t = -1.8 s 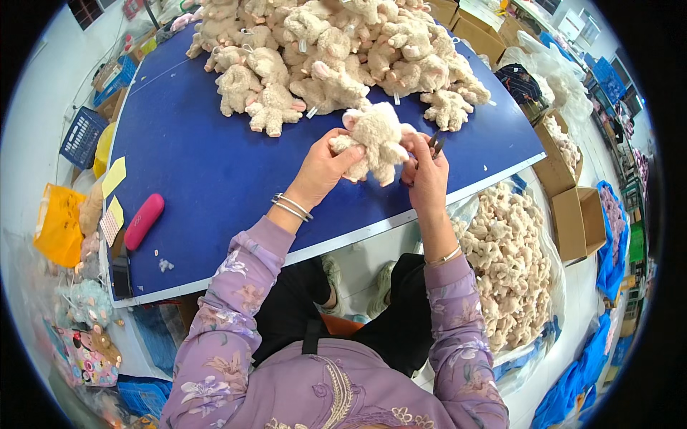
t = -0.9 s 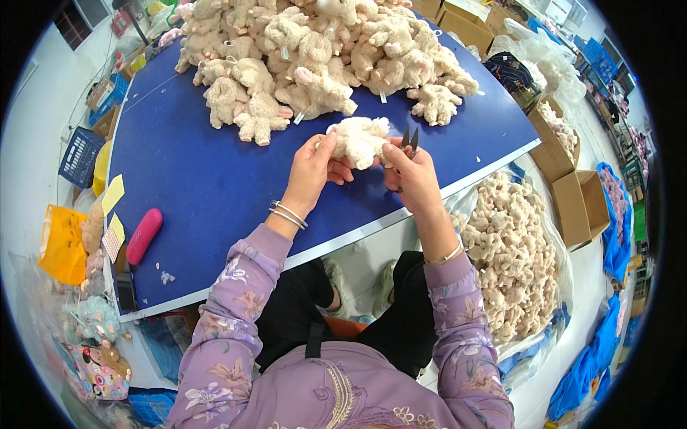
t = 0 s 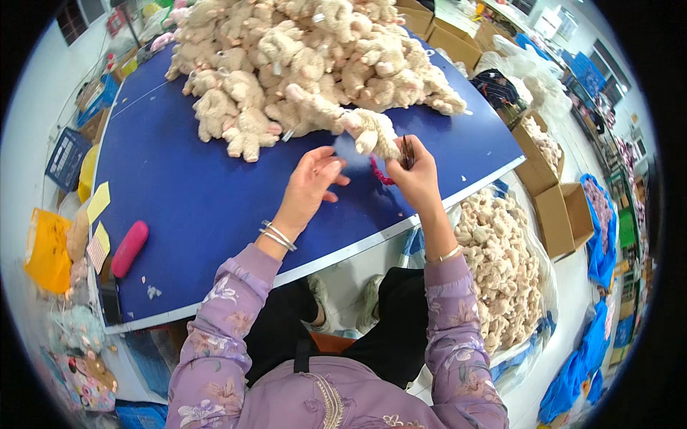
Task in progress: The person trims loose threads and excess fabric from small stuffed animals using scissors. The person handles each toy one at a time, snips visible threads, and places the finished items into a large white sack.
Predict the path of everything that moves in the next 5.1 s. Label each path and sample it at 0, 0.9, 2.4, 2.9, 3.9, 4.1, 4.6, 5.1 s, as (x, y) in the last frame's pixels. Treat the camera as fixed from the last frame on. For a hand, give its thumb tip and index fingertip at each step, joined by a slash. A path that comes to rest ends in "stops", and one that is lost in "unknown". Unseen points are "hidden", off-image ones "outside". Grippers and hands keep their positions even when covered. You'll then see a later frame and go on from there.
thread snips with pink cord: (407, 153) (496, 174) (395, 156) (378, 176) (347, 201) (335, 208) (371, 168) (376, 156)
cream plush lamb: (370, 132) (512, 110) hidden hidden hidden hidden hidden hidden
cream plush lamb: (250, 133) (245, 129) (346, 167) (320, 153) (324, 156) (320, 164) (337, 161) (604, 247)
left hand: (334, 162)/(334, 152) (271, 130)/(264, 120) (341, 169)/(343, 158) (316, 150)/(320, 142) (314, 159)/(313, 149) (309, 160)/(313, 148) (334, 160)/(334, 149) (313, 149)/(318, 152)
right hand: (388, 158)/(391, 151) (517, 167)/(491, 139) (374, 156)/(369, 149) (355, 176)/(362, 170) (332, 200)/(339, 191) (326, 211)/(333, 203) (352, 172)/(349, 167) (368, 136)/(383, 116)

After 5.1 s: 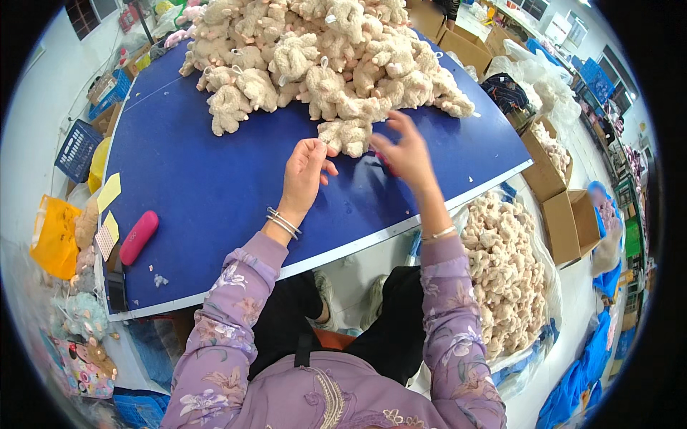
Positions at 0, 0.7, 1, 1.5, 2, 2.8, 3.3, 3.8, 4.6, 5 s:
thread snips with pink cord: (383, 156) (416, 142) (393, 158) (382, 171) (383, 170) (379, 164) (358, 194) (386, 160) (552, 314) (541, 308)
cream plush lamb: (346, 135) (351, 154) (348, 163) (326, 152) (320, 145) (329, 149) (329, 160) (343, 161) hidden hidden
left hand: (322, 146)/(327, 150) (336, 153)/(338, 154) (344, 160)/(347, 159) (309, 146)/(327, 145) (305, 144)/(321, 136) (313, 143)/(326, 142) (316, 148)/(325, 152) (332, 156)/(341, 150) (345, 157)/(353, 166) (348, 160)/(354, 169)
right hand: (376, 136)/(391, 116) (397, 141)/(390, 141) (375, 156)/(372, 156) (361, 167)/(363, 162) (357, 165)/(365, 159) (358, 164)/(357, 171) (343, 192)/(351, 190) (363, 160)/(364, 158) outside (490, 401)/(508, 369)

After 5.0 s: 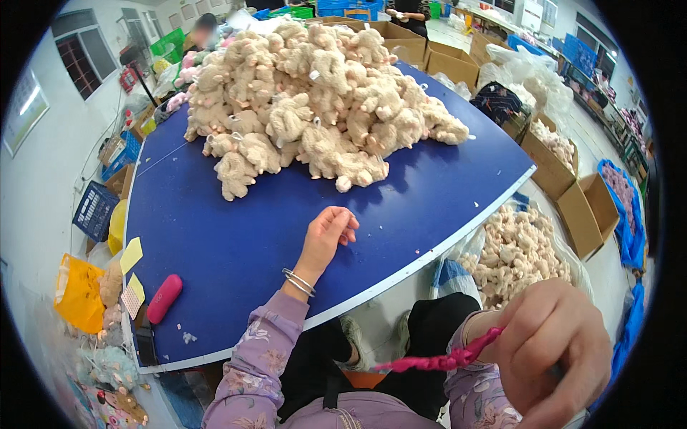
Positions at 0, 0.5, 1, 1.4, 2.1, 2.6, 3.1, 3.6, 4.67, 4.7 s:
thread snips with pink cord: (521, 332) (362, 169) (358, 214) (371, 216) (360, 235) (361, 226) (369, 220) (368, 220) (377, 217) (378, 216)
cream plush lamb: (360, 169) (344, 172) (327, 205) (321, 209) (317, 213) (320, 212) (328, 211) stops
left hand: (343, 213)/(350, 220) (319, 208)/(325, 210) (331, 211)/(330, 201) (319, 206)/(325, 195) (312, 207)/(316, 199) (316, 207)/(319, 197) (335, 214)/(335, 199) (336, 221)/(335, 211) (335, 218)/(336, 208) (332, 216)/(333, 206)
right hand: (480, 420)/(489, 393) (355, 175)/(359, 156) (348, 222)/(352, 203) (353, 217)/(355, 207) (343, 236)/(356, 235) (348, 230)/(356, 222) (355, 225)/(362, 221) (358, 224)/(363, 219) (360, 221)/(367, 216) (359, 219)/(365, 213)

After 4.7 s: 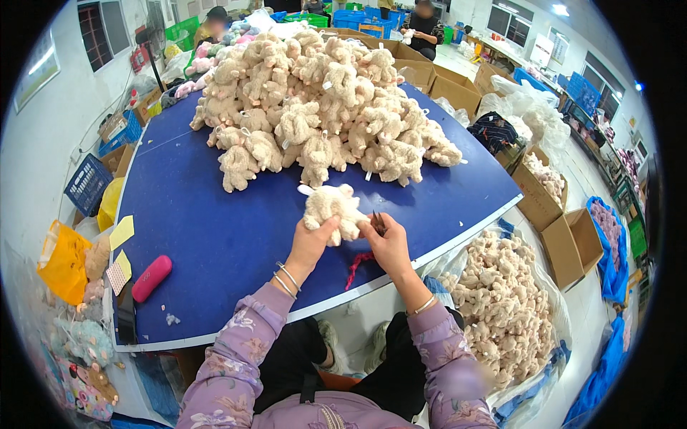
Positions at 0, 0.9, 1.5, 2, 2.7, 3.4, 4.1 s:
thread snips with pink cord: (378, 224) (358, 238) (359, 244) (374, 229) (424, 181) (406, 176) (388, 197)
cream plush lamb: (332, 210) (331, 211) (327, 208) (329, 208) (599, 257) hidden hidden
cream plush lamb: (395, 161) (395, 161) (395, 161) (395, 161) (395, 161) (335, 207) (340, 213)
left hand: (335, 217)/(337, 208) (334, 216)/(333, 206) (323, 207)/(330, 197) (319, 204)/(332, 196) (329, 207)/(342, 209) (340, 218)/(345, 208) (321, 203)/(335, 200)
right hand: (359, 224)/(366, 219) (349, 238)/(358, 236) (340, 240)/(347, 227) (360, 224)/(357, 219) (413, 171)/(412, 174) (390, 173)/(375, 170) (370, 200)/(370, 203)

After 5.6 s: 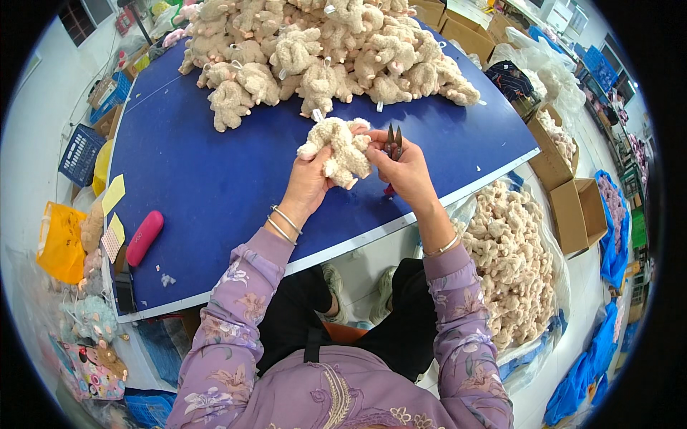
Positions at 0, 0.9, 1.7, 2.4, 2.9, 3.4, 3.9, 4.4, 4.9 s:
thread snips with pink cord: (393, 145) (406, 144) (382, 165) (473, 121) (450, 157) (440, 153) (425, 155) (438, 165) (441, 153)
cream plush lamb: (338, 149) (334, 144) (340, 156) (634, 200) hidden hidden hidden hidden hidden
bunch of cream plush lambs: hidden hidden hidden (281, 12) (289, 7) (316, 56) (338, 76) (347, 75) (347, 75)
cream plush lamb: hidden hidden hidden hidden hidden (366, 150) (394, 169) (409, 189) (405, 183)
cream plush lamb: hidden hidden hidden hidden hidden (315, 104) (363, 148) stops
cream plush lamb: hidden hidden hidden hidden hidden (327, 77) (395, 115) stops
left hand: (329, 144)/(338, 136) (323, 140)/(332, 136) (336, 149)/(342, 155) (310, 84)/(312, 80) outside (299, 73)/(300, 59) (309, 95)/(306, 78) (379, 183)/(381, 172) (401, 213)/(388, 151)
right hand: (369, 150)/(365, 139) (387, 145)/(387, 152) (359, 171)/(360, 160) (460, 113)/(449, 114) (439, 149)/(432, 157) (431, 143)/(430, 147) (416, 143)/(420, 142) (420, 174)/(419, 176) (422, 155)/(416, 160)

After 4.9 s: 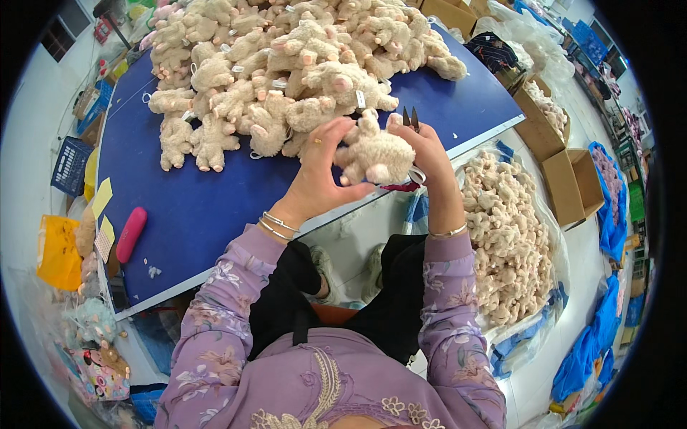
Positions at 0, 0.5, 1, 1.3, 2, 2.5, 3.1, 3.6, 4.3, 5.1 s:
thread snips with pink cord: (411, 121) (419, 117) (439, 115) (419, 124) (549, 153) (367, 122) (388, 136) (391, 131) (383, 126) (370, 126)
cream plush lamb: (375, 153) (339, 140) (386, 111) (372, 139) (570, 108) hidden hidden hidden hidden hidden
cream plush lamb: (308, 118) (308, 118) (308, 118) (308, 118) (308, 118) (321, 125) (339, 135) (331, 129) (328, 129) (558, 226)
cream plush lamb: (350, 85) (350, 85) (350, 85) (350, 85) (350, 85) (350, 85) (350, 85) (350, 85) (350, 85) (336, 110)
left hand: (371, 185)/(352, 122) (346, 149)/(350, 133) (307, 122)/(327, 127) (345, 144)/(347, 142) (295, 116)/(295, 116) (319, 129)/(317, 116) (325, 130)/(336, 122) (308, 122)/(325, 120) (313, 121)/(324, 114) (341, 152)/(326, 127)
right hand: (391, 125)/(386, 131) (400, 110)/(391, 124) (418, 109)/(413, 106) (397, 121)/(392, 119) (570, 147)/(564, 138) (353, 129)/(356, 135) (391, 109)/(371, 128) (399, 107)/(365, 119) (371, 121)/(370, 137) (353, 132)/(354, 130)

